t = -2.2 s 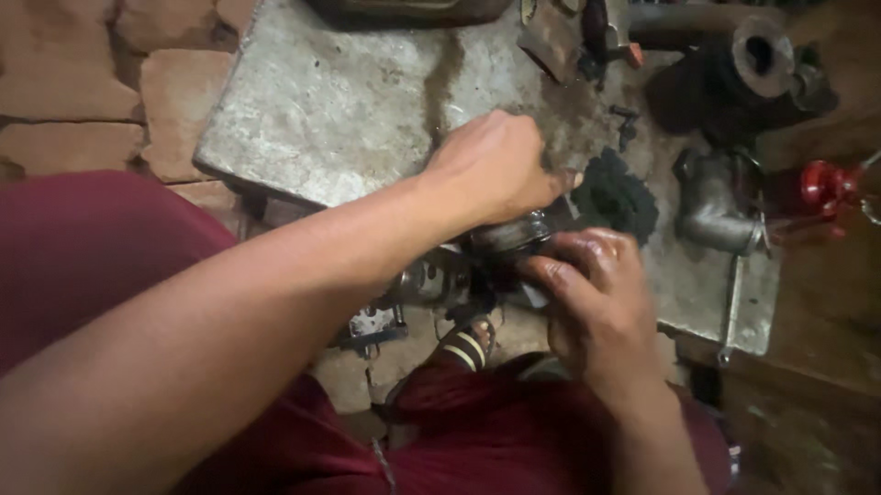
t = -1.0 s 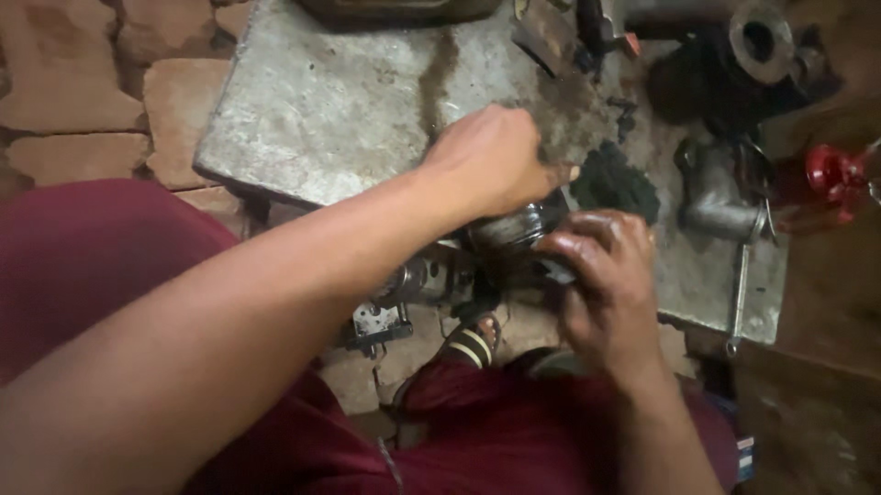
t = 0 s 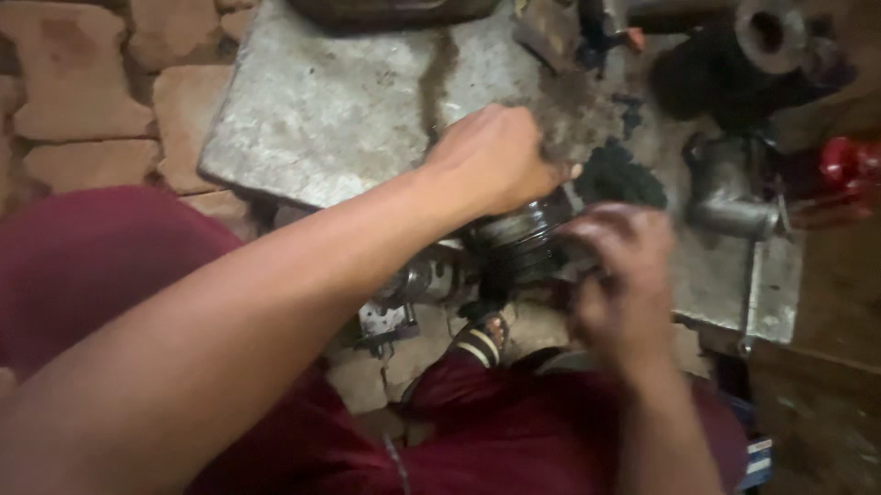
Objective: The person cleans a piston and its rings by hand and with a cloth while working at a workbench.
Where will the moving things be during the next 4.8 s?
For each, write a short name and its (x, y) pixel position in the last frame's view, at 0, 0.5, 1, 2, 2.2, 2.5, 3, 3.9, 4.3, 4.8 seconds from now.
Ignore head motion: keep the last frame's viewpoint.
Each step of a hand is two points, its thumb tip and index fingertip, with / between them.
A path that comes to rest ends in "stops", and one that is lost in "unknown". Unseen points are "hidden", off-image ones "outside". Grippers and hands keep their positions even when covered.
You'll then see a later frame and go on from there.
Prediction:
metal piston: (520, 231) (526, 232) (520, 233) (509, 230) (523, 220) (511, 220) (500, 219) (504, 212) (509, 218) (502, 218)
small square of sandpaper: (578, 258) (610, 231) (600, 239) (554, 253) (588, 233) (583, 235) (559, 256) (525, 276) (588, 185) (561, 174)
left hand: (561, 174)/(523, 160) (565, 181)/(514, 171) (566, 181)/(530, 167) (559, 185)/(514, 176) (561, 175)/(509, 175) (539, 150)/(488, 151) (522, 148)/(508, 136) (521, 141)/(509, 135) (545, 141)/(507, 136) (541, 182)/(511, 133)
right hand: (594, 271)/(564, 224) (584, 234)/(583, 212) (585, 234)/(584, 213) (555, 272)/(548, 238) (582, 253)/(584, 222) (577, 249)/(571, 222) (559, 258)/(540, 236) (541, 276)/(531, 257) (594, 188)/(605, 162) (633, 190)/(673, 167)

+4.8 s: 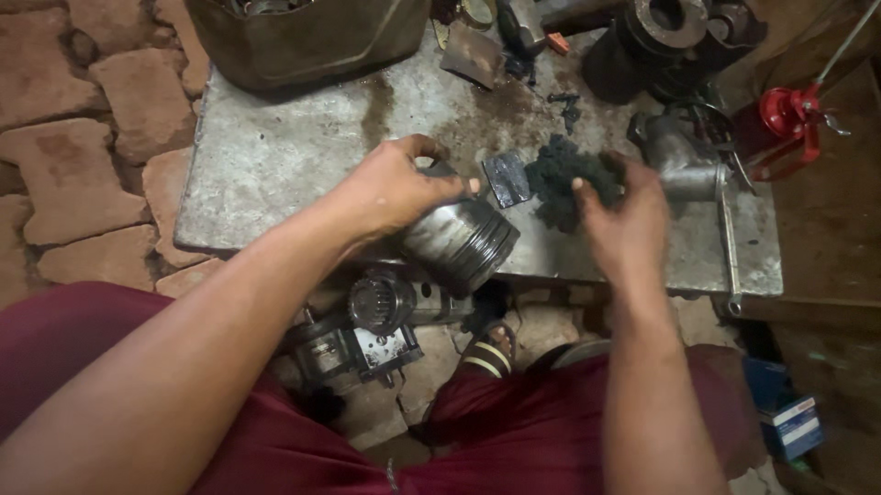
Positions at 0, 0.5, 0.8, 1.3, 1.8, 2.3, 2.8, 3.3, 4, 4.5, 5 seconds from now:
metal piston: (454, 234) (425, 205) (400, 193) (397, 193) (391, 204) (405, 213) (409, 222) (413, 230) (429, 238) (414, 233) (430, 216)
dark green cloth: (567, 182) (595, 157) (441, 191) (432, 206) (406, 151) (438, 252) (388, 205) (405, 175) (439, 317) (445, 181) (410, 277)
left hand: (475, 193)/(445, 158) (419, 162)/(400, 131) (413, 171)/(389, 135) (400, 161)/(385, 147) (387, 137)/(384, 127) (387, 148)/(392, 148) (354, 136)/(389, 156) (366, 147)/(390, 152) (410, 163)/(408, 151) (405, 162)/(398, 156) (395, 153)/(403, 163)
right hand: (573, 178)/(605, 149) (591, 177)/(594, 161) (464, 185)/(473, 153) (432, 278)/(418, 244) (414, 192)/(419, 157) (477, 238)/(472, 192) (407, 227)/(406, 183) (426, 172)/(428, 151) (405, 352)/(377, 324) (455, 216)/(487, 167) (419, 351)/(418, 305)

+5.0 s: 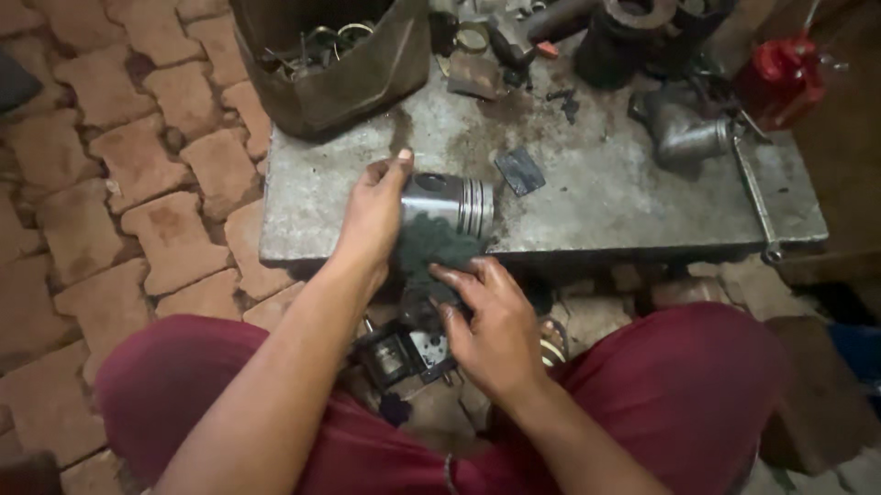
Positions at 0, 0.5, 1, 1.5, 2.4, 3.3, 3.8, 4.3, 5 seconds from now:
metal piston: (443, 206) (441, 215) (437, 198) (448, 186) (460, 172) (415, 185) (380, 154) (312, 135) (295, 147)
dark green cloth: (434, 257) (429, 277) (472, 203) (506, 226) (426, 175) (470, 208) (430, 183) (417, 207) (457, 181)
left hand: (402, 157)/(415, 169) (391, 165)/(405, 167) (409, 163)/(410, 191) (432, 173)/(426, 194) (393, 140)/(421, 162) (361, 143)/(382, 150) (305, 128)/(333, 120) (214, 120)/(253, 103) (204, 135)/(246, 117)
right hand: (447, 310)/(437, 267) (421, 322)/(422, 284) (468, 252)/(476, 207) (540, 213)/(533, 209) (426, 224)/(419, 177) (479, 229)/(483, 195) (423, 222)/(436, 180) (374, 249)/(391, 194) (533, 173)/(545, 152)

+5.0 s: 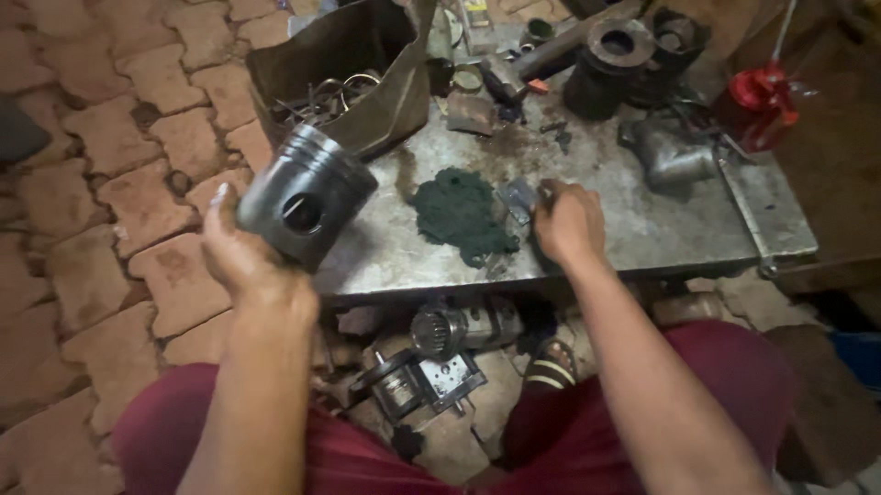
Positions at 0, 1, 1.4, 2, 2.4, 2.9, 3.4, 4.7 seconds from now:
metal piston: (307, 197) (286, 218) (264, 212) (269, 202) (271, 201) (266, 205) (276, 212) (340, 232)
dark green cloth: (460, 214) (459, 189) (466, 237) (496, 216) (473, 213) (510, 207) (398, 239) (400, 415)
small square of sandpaper: (520, 201) (591, 184) stops
left hand: (219, 192)/(258, 171) (199, 203)/(242, 179) (167, 196)/(212, 171) (175, 202)/(207, 179) (175, 194)/(213, 170) (165, 204)/(204, 183) (179, 192)/(227, 169) (259, 208)/(285, 202)
right hand: (534, 204)/(543, 183) (429, 213)/(457, 164) (417, 286)/(457, 230) (464, 244)/(495, 197) (525, 198)/(543, 174) (508, 226)/(519, 194) (389, 272)/(390, 234) (392, 378)/(386, 355)

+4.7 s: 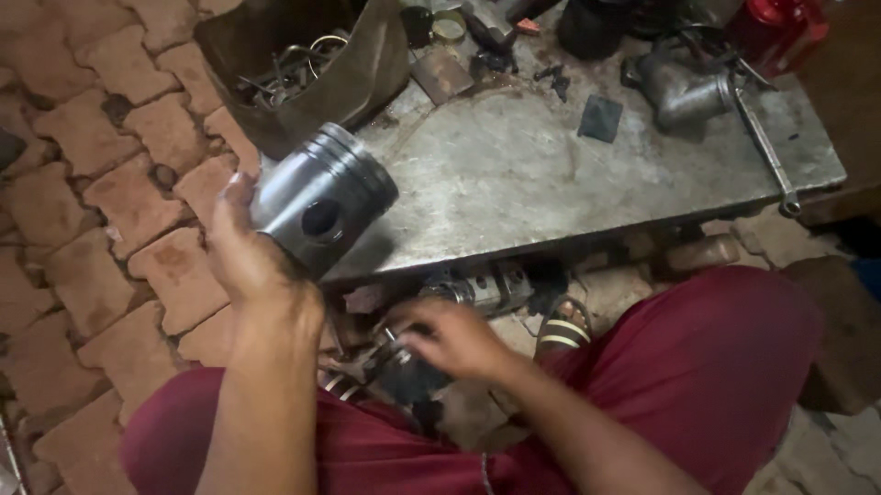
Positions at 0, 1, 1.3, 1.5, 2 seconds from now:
metal piston: (322, 198) (386, 190) (379, 195) (391, 204) (449, 199)
left hand: (229, 180)/(259, 171) (314, 159)/(334, 157) (309, 161)/(326, 161) (324, 164)/(336, 153) (425, 191)/(454, 212)
right hand: (399, 342)/(391, 319) (438, 400)/(427, 381) (444, 396)/(440, 385) (445, 327)/(442, 294) (507, 240)/(482, 219)

